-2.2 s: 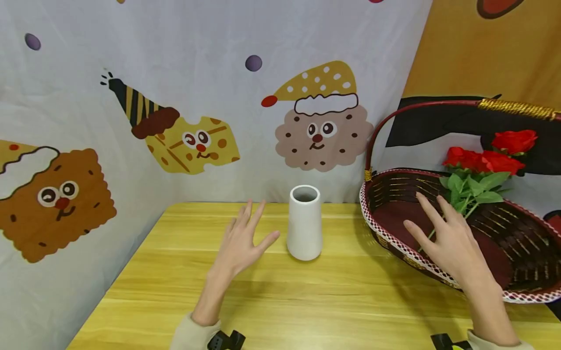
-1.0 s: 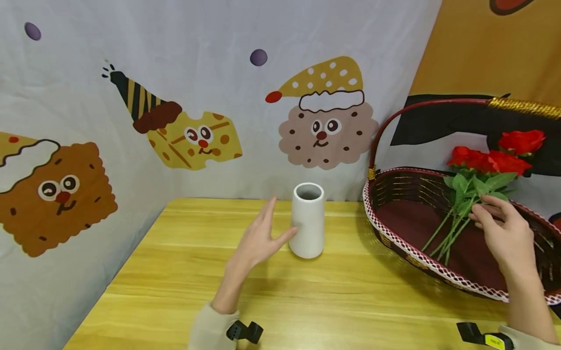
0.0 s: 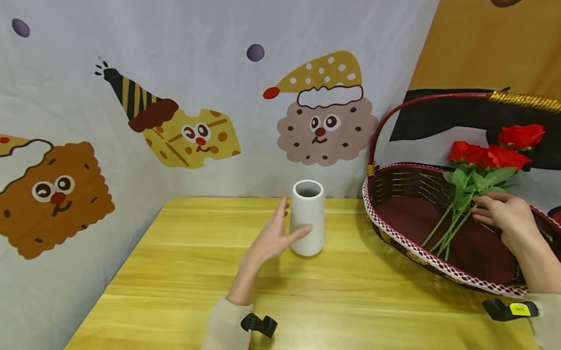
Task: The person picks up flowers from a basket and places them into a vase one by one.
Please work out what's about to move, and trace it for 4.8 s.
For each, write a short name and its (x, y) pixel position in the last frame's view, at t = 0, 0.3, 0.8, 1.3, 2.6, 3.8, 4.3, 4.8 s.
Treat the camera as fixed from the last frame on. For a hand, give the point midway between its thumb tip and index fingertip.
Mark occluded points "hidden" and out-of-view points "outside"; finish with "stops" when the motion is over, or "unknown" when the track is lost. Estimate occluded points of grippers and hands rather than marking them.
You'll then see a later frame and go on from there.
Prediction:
red rose with green stem: (486, 184) (486, 184) (485, 184) (489, 184) (497, 163) (444, 166) (417, 163) (397, 145)
right hand: (490, 194) (484, 194) (470, 201) (472, 198) (484, 172) (438, 178) (412, 177) (391, 163)

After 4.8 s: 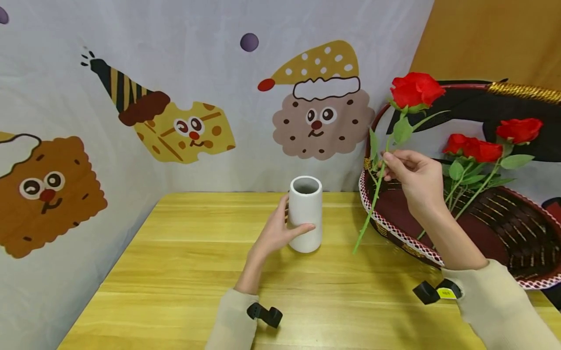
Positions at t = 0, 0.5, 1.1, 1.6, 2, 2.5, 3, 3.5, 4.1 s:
red rose with green stem: (395, 138) (381, 102) (360, 66) (334, 77) (309, 100) (297, 124) (293, 144) (295, 153) (291, 160)
right hand: (388, 157) (372, 124) (351, 90) (325, 101) (309, 121) (301, 144) (298, 163) (300, 172) (298, 181)

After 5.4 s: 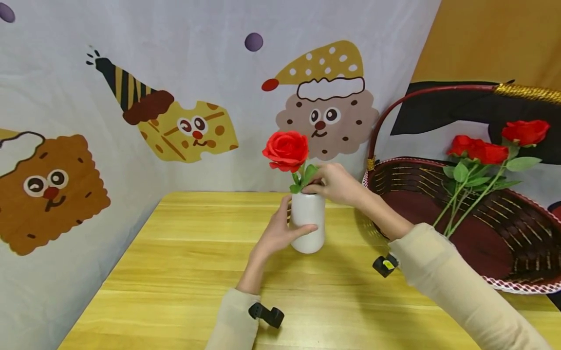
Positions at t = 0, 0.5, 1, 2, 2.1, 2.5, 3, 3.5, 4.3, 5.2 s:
right hand: (305, 191) (309, 189) (314, 185) (361, 165) (368, 162) (403, 155) (448, 149) (495, 149) (507, 175) (483, 193)

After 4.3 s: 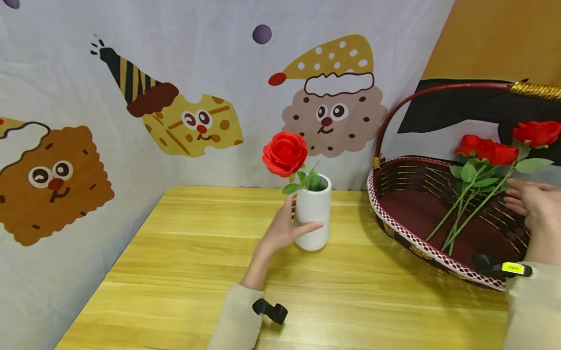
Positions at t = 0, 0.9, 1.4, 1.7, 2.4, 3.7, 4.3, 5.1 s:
red rose with long green stem: (508, 175) (508, 175) (510, 175) (509, 170) (507, 158) (457, 160) (420, 163) (407, 114)
right hand: (517, 176) (491, 194) (492, 191) unknown

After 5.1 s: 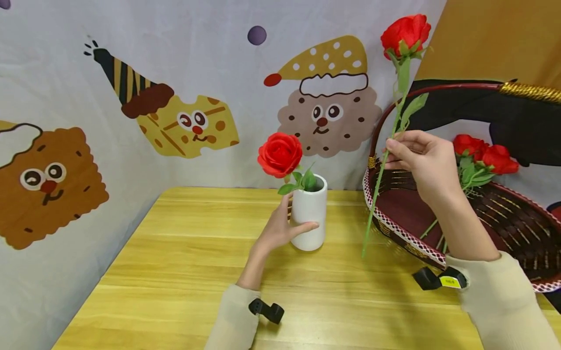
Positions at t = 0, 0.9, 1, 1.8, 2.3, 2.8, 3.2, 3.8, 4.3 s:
red rose with long green stem: (399, 113) (404, 53) (405, 49) (353, 61) (321, 91) (305, 108) (298, 120) (292, 132) (293, 136)
right hand: (392, 143) (385, 84) (385, 80) (339, 103) (320, 128) (310, 145) (306, 157) (308, 169) (309, 172)

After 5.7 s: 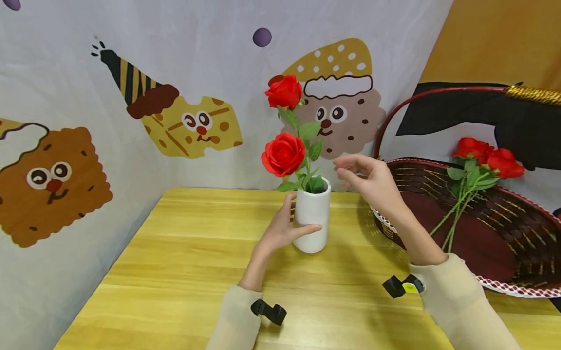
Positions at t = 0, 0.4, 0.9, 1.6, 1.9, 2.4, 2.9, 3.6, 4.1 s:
right hand: (338, 168) (369, 160) (421, 148) (469, 159) (466, 170) (474, 189) (471, 199) (475, 202) (470, 197)

